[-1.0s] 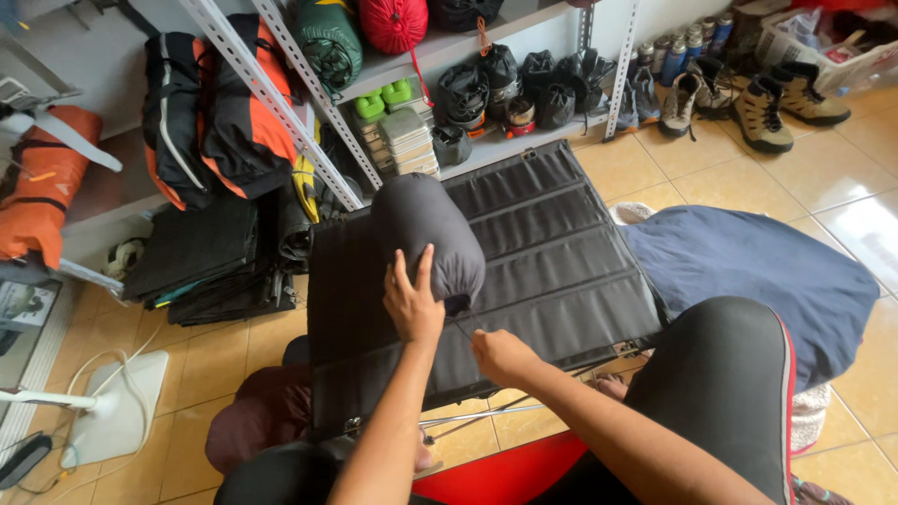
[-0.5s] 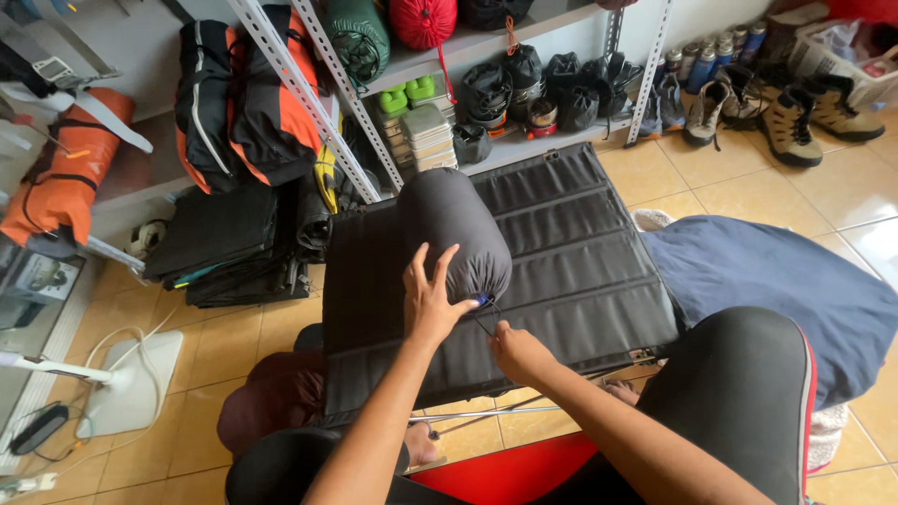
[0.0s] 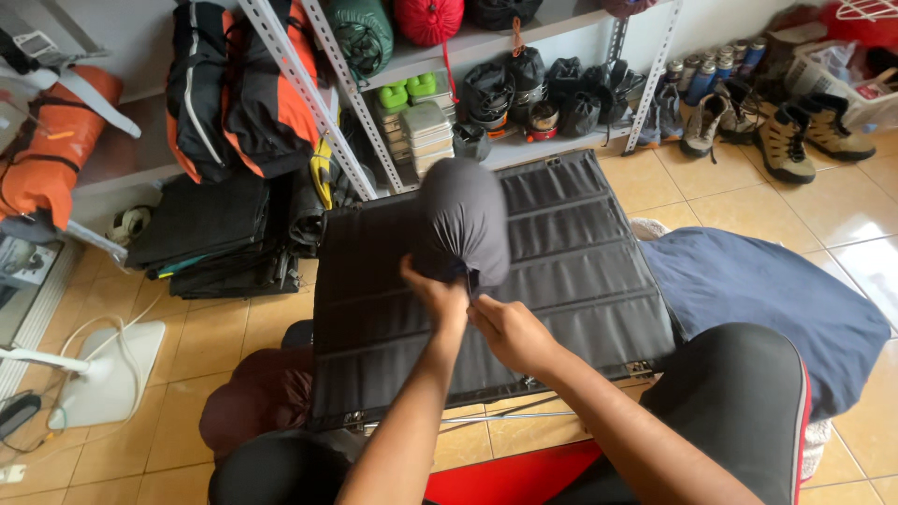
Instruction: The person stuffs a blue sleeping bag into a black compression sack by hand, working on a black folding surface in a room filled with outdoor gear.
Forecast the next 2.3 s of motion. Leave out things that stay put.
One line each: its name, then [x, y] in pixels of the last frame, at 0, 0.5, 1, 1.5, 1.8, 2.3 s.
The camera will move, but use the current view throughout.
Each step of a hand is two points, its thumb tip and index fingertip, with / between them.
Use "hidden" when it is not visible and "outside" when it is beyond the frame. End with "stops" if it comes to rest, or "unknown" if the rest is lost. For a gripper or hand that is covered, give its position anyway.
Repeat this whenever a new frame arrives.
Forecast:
dark grey stuffed compression sack: [462, 224] [495, 244] [485, 245] [486, 255] [494, 254] [494, 257]
left hand: [460, 275]/[408, 253] [479, 329]/[476, 279] [476, 308]/[484, 262] [474, 332]/[474, 277] [483, 315]/[486, 269] [488, 343]/[483, 296]
right hand: [474, 314]/[478, 321] [483, 349]/[490, 356] [507, 354]/[506, 361] [486, 374]/[488, 384] [498, 366]/[490, 373] [523, 351]/[523, 368]

